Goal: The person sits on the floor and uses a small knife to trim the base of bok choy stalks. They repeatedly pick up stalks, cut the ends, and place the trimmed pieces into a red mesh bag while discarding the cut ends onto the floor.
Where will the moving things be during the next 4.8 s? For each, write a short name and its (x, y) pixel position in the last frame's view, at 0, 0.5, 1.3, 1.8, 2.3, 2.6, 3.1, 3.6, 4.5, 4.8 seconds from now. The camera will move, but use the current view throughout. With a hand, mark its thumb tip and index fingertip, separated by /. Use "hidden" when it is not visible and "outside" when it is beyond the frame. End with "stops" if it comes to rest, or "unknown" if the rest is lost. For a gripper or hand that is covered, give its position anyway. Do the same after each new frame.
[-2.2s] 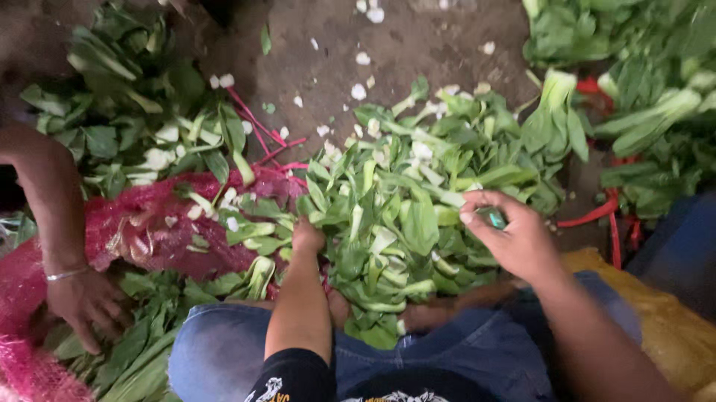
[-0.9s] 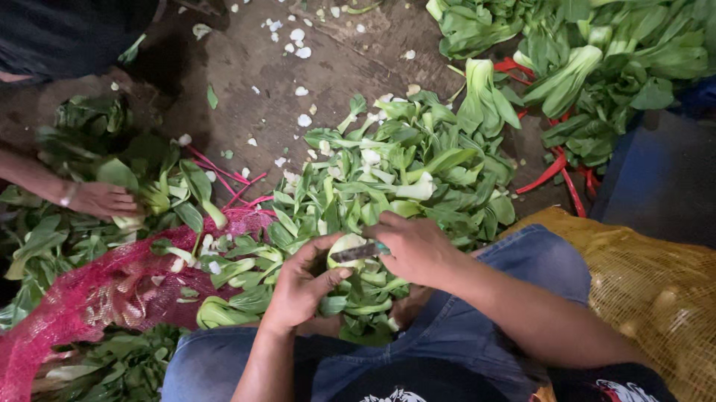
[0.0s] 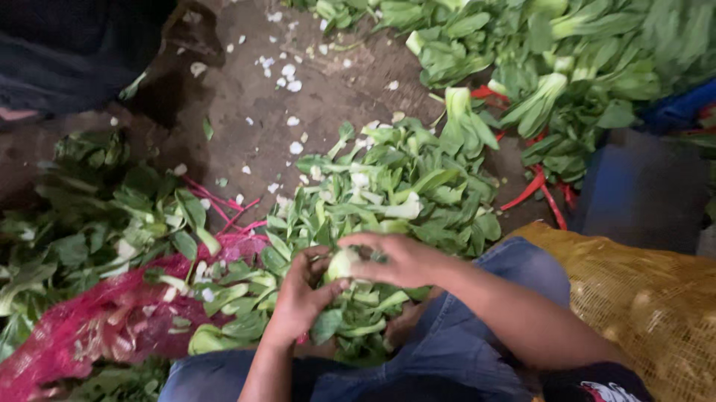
small knife with teal handle: (367, 255) (502, 103) (409, 197) (383, 210) (343, 277) (348, 280) (361, 260) (345, 257) (363, 264) (437, 185)
slender bok choy stalk: hidden hidden hidden (234, 256) (306, 284) (328, 282) (323, 279) (338, 269) (361, 286) hidden
left hand: (344, 284)/(332, 252) (280, 257)/(254, 236) (244, 293)/(236, 281) (225, 239)/(220, 238) (312, 293)/(301, 276) (334, 296)/(321, 275) (331, 289)/(314, 273) (339, 287)/(330, 267) (337, 288)/(327, 259) (231, 253)/(217, 246)
right hand: (358, 275)/(346, 247) (454, 98)/(443, 61) (387, 206)/(381, 193) (366, 220)/(359, 202) (349, 284)/(340, 268) (355, 286)/(345, 269) (361, 272)/(365, 270) (337, 283)/(341, 265) (368, 280)/(363, 269) (414, 190)/(419, 169)

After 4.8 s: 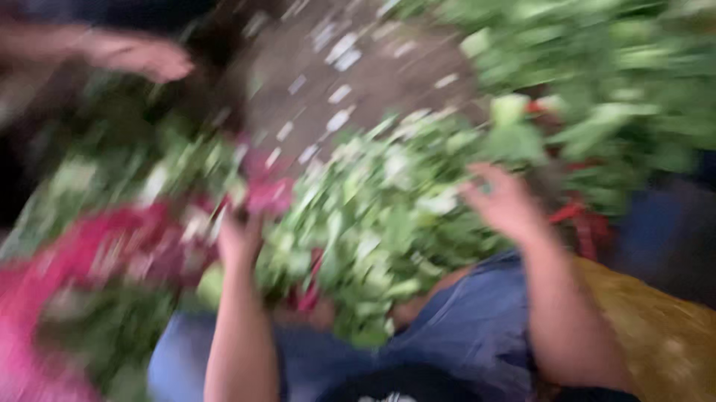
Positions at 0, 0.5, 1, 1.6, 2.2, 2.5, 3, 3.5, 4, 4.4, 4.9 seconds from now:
small knife with teal handle: (484, 188) (416, 190) (408, 191) (432, 191) (418, 231) (408, 238) (461, 198) (417, 239) (447, 206) (680, 86) (485, 131)
large bok choy head: (211, 285) (208, 280) (220, 277) (259, 170) (402, 208) (405, 226) (402, 248) (398, 248) (416, 249) outside hidden
left hand: (262, 209)/(249, 201) (228, 267)/(198, 282) (242, 265)/(198, 289) (278, 185)/(226, 154) (404, 233)/(377, 179) (406, 252)/(382, 200) (403, 270)/(381, 214) (383, 230)/(379, 210) (354, 218)/(328, 192) (358, 225)/(340, 187) (111, 309)/(105, 300)
right hand: (460, 187)/(468, 167) (401, 198)/(406, 179) (399, 198)/(397, 182) (425, 204)/(428, 180) (441, 237)/(435, 213) (430, 241)/(429, 227) (472, 215)/(470, 212) (392, 258)/(392, 218) (420, 216)/(421, 217) (649, 63)/(641, 66) (458, 132)/(459, 126)

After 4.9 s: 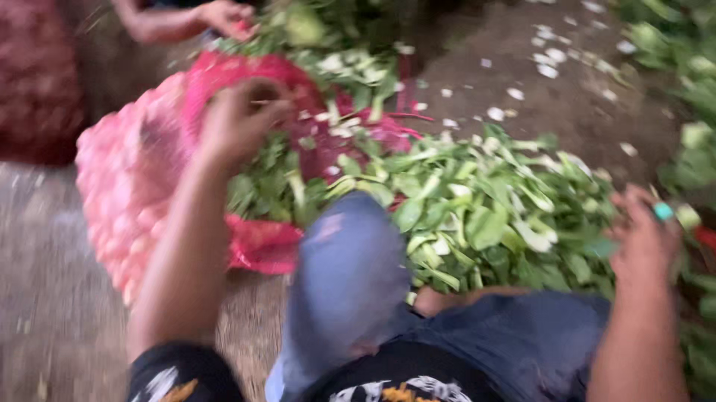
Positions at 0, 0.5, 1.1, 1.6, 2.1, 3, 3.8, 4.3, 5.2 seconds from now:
small knife with teal handle: (661, 209) (673, 266) (637, 255) (630, 254) (613, 258) (596, 251) (610, 229) (576, 226) (530, 215)
bunch of bok choy: hidden (248, 168) (257, 151) (258, 150) (260, 127) (298, 109) (459, 169) (472, 148) (527, 93)
left hand: (287, 108)/(285, 101) (286, 169)/(284, 153) (264, 185)/(279, 163) (269, 172)/(274, 166) (281, 151)/(282, 149) (290, 161)/(298, 152) (418, 193)/(420, 178) (424, 178)/(436, 160) (475, 211)/(488, 199)
right hand: (630, 192)/(634, 188) (642, 251)/(644, 251) (608, 245)/(618, 246) (602, 246)/(615, 251) (589, 251)/(602, 254) (578, 245)/(589, 243) (590, 222)/(594, 218) (561, 219)/(563, 213) (505, 227)/(502, 208)

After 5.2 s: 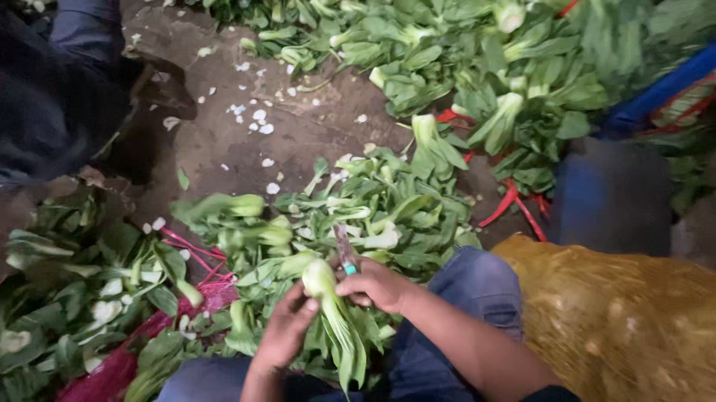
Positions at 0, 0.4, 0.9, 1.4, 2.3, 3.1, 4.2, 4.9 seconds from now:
small knife with teal handle: (347, 257) (398, 297) (357, 340) (361, 348) (365, 341) (377, 331) (388, 91) (382, 262)
pale bok choy head: (324, 290) (333, 298) (345, 329) (348, 335) (348, 346) (347, 343) (337, 112) hidden
left hand: (316, 299)/(316, 272) (342, 317)/(325, 290) (356, 355)/(337, 319) (355, 361)/(339, 325) (356, 357)/(339, 332) (356, 353)/(331, 333) (291, 290)/(265, 261) (278, 235)/(272, 211)
right hand: (343, 288)/(329, 272) (389, 307)/(383, 281) (377, 337)/(361, 310) (378, 345)/(364, 321) (378, 343)/(364, 322) (381, 330)/(371, 312) (353, 114)/(363, 100) (370, 270)/(368, 258)

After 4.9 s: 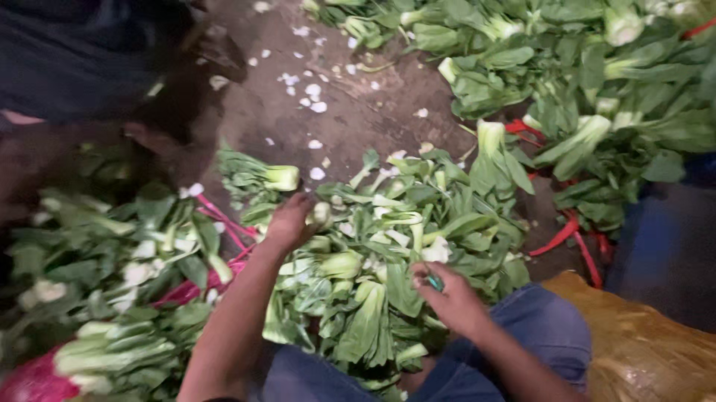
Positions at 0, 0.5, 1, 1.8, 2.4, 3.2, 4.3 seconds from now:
small knife with teal handle: (432, 280) (401, 356) (404, 372) (464, 306) (428, 303) hidden (431, 335)
leafy bok choy head: (315, 213) (370, 334) (392, 382) (386, 327) (416, 313) (475, 113) hidden
plump bok choy head: (340, 265) (340, 265) (340, 265) (340, 265) (340, 265) (340, 265) (330, 288)
left hand: (323, 228)/(319, 202) (377, 372)/(373, 319) outside/(397, 373) (403, 346)/(381, 313) (404, 340)/(400, 308) (369, 311)/(351, 282) (341, 319)/(309, 275)
right hand: (418, 287)/(416, 272) (424, 357)/(412, 324) (429, 375)/(417, 354) (450, 329)/(442, 315) (421, 336)/(412, 284) (492, 89)/(495, 91) (427, 338)/(422, 320)

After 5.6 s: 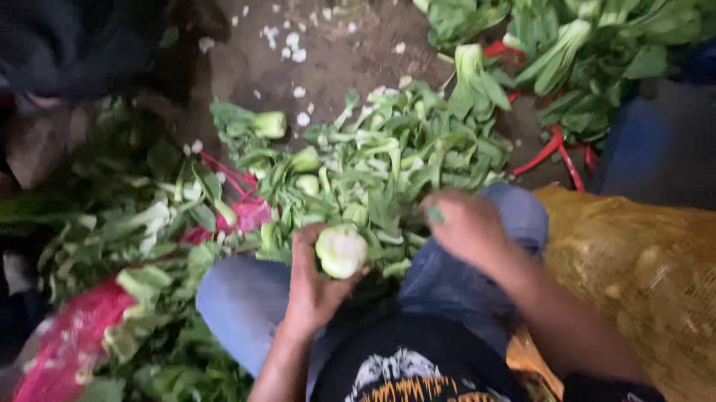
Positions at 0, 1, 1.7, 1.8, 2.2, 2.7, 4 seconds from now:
small knife with teal handle: (432, 213) (427, 200) (415, 202) (424, 191) (549, 45) (505, 140) (372, 242)
plump bok choy head: (341, 251) (353, 263) (382, 214) (392, 205) (510, 23) hidden hidden
thick bok choy head: (302, 161) (302, 161) (302, 161) (302, 161) (302, 161) (311, 155) (356, 224)
left hand: (364, 266)/(326, 226) (377, 280)/(336, 239) (341, 200)/(342, 192) (340, 198)/(341, 192) (388, 225)/(390, 219) (316, 167)/(305, 145) (369, 248)/(337, 203)
right hand: (432, 216)/(427, 206) (440, 201)/(434, 191) (397, 224)/(387, 204) (406, 202)/(387, 213) (577, 3)/(549, 2) (475, 139)/(472, 133) (396, 244)/(384, 214)

